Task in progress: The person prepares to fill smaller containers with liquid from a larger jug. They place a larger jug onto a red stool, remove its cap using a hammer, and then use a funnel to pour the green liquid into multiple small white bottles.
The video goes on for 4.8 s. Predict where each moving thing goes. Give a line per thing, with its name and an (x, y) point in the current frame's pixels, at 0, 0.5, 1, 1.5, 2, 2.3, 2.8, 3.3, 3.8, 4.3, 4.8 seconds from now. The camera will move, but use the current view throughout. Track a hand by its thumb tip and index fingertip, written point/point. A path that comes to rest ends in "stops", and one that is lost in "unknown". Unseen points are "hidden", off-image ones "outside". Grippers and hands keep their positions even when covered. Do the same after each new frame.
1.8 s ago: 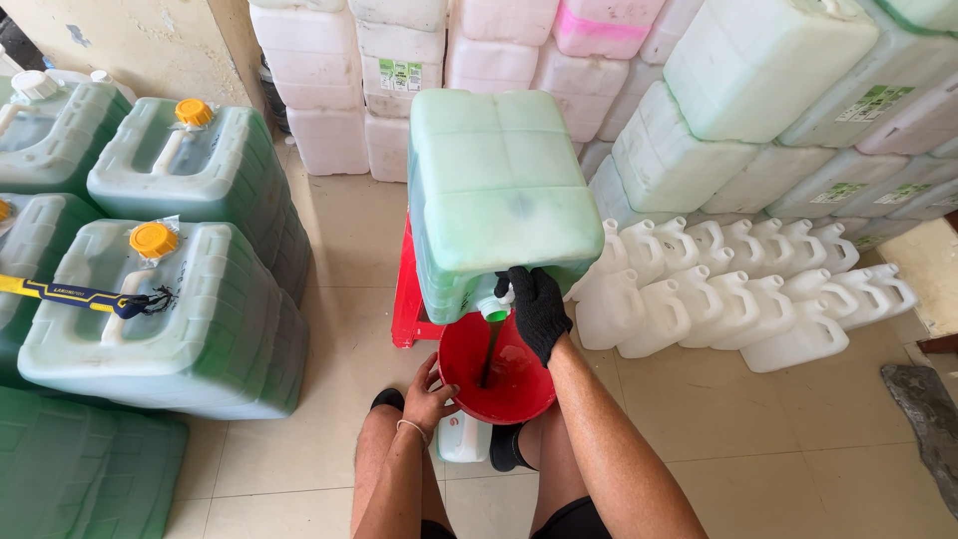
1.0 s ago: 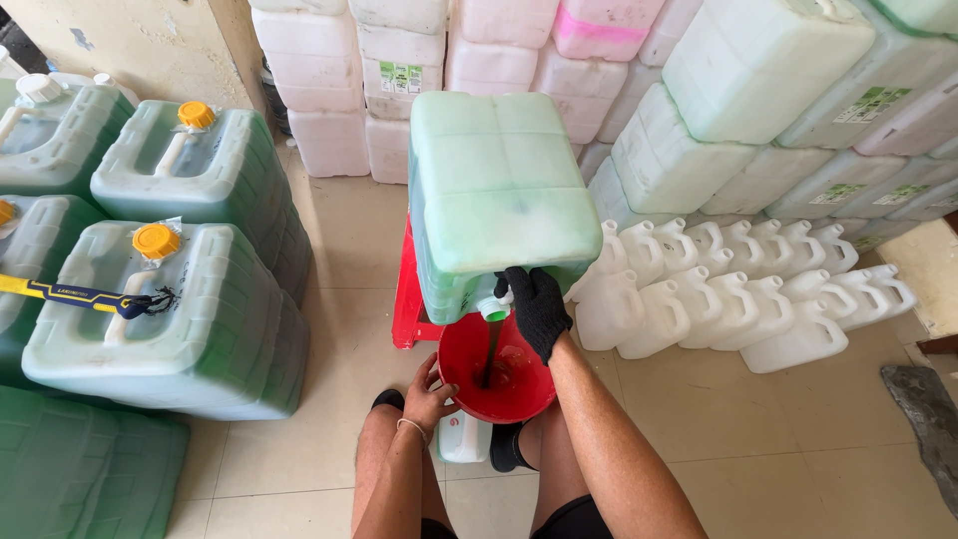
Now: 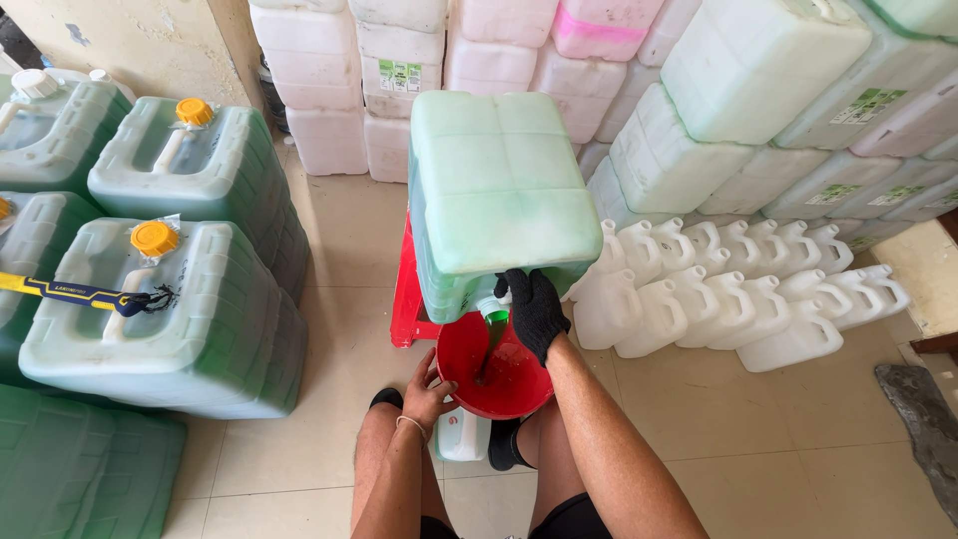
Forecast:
large translucent jug of green liquid: (498, 204) (499, 204) (498, 205) (501, 203) (500, 204) (501, 202) (502, 195) (502, 172) (512, 184) (511, 195) (513, 197)
right hand: (508, 277)/(505, 294) (509, 276)/(505, 294) (510, 273)/(505, 298) (510, 273)/(506, 297) (510, 273)/(505, 298) (511, 272)/(507, 294) (518, 257)/(511, 274) (521, 179)/(514, 202) (533, 140)/(528, 170) (532, 190)/(524, 218) (531, 185)/(523, 214)

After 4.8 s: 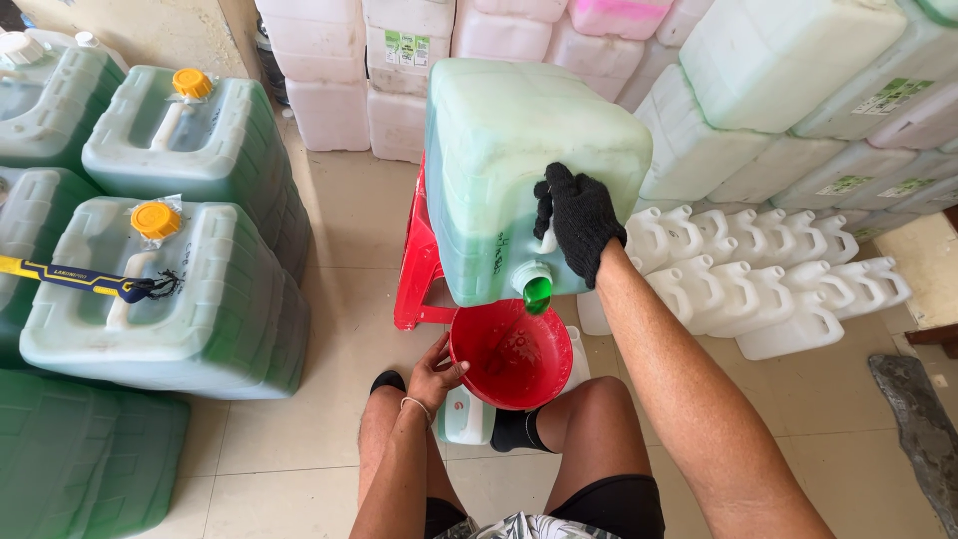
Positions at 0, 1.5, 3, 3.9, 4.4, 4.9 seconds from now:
large translucent jug of green liquid: (531, 180) (529, 180) (533, 167) (518, 111) (510, 118) (524, 114)
red plastic funnel: (510, 352) (510, 352) (511, 345) (508, 343) (503, 348) (488, 350)
left hand: (468, 364)/(449, 332) (467, 366)/(448, 333) (467, 362)/(451, 331) (460, 350)/(445, 328) (449, 354)/(437, 336) (423, 358)/(410, 341)
right hand: (551, 168)/(541, 198) (546, 167)/(536, 197) (546, 95)/(541, 130) (524, 64)/(519, 64) (520, 54)/(514, 56) (604, 292)/(601, 319)

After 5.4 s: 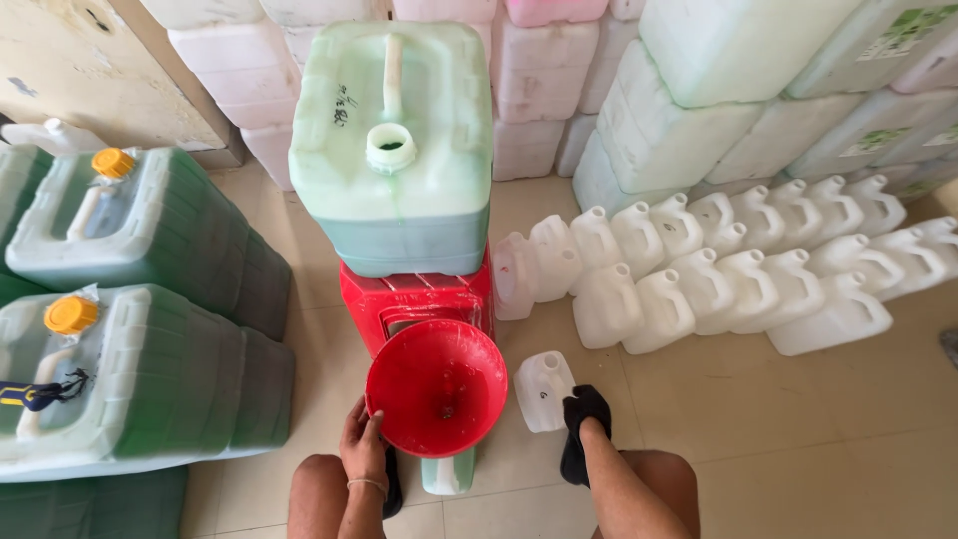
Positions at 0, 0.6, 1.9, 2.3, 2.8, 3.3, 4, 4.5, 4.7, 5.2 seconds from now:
large translucent jug of green liquid: (395, 150) (395, 150) (395, 150) (395, 150) (395, 150) (395, 150) (395, 138) (406, 172) (370, 197) (397, 240)
red plastic funnel: (436, 386) (440, 392) (440, 387) (446, 379) (508, 395) stops
small white plastic bottle: (545, 391) (546, 388) (501, 460) stops
left hand: (378, 411)/(368, 395) (366, 442)/(379, 425) (364, 412)/(367, 401) (376, 404)/(391, 389) (439, 408)/(443, 393) (429, 380)/(416, 365) (371, 249)/(426, 258) (406, 297)/(420, 290) (441, 366)/(422, 352) (452, 418)/(436, 382)
right hand: (565, 395)/(575, 385) (558, 402)/(571, 386) (526, 351)/(515, 360) (499, 338)/(494, 336) (567, 365)/(561, 357) (544, 251)/(540, 240) (400, 75)/(399, 83) (402, 127)/(395, 140) (414, 157)/(405, 171) (465, 236)/(450, 240)

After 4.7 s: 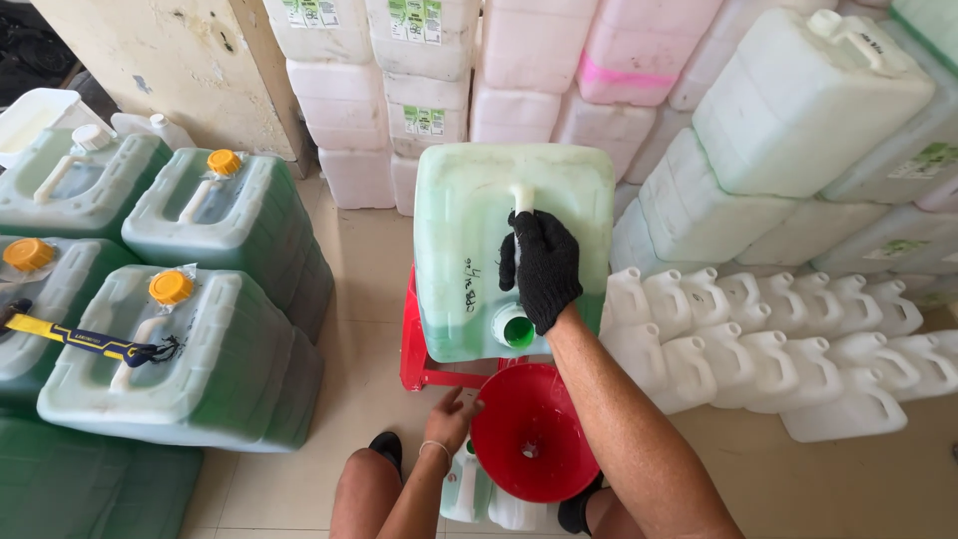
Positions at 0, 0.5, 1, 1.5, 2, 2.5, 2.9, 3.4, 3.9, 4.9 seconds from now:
large translucent jug of green liquid: (512, 252) (521, 277) (519, 289) (515, 286) stops
left hand: (479, 404)/(459, 387) (486, 458)/(472, 419) (492, 460)/(479, 423) stops
right hand: (520, 216)/(507, 225) (551, 289)/(534, 290) (562, 354)/(555, 364) (562, 360)/(557, 370) (562, 363)/(557, 378) (560, 359)/(554, 376) (565, 360)/(558, 373) (560, 357)/(557, 371) (554, 363)/(546, 374) (553, 349)/(547, 370)

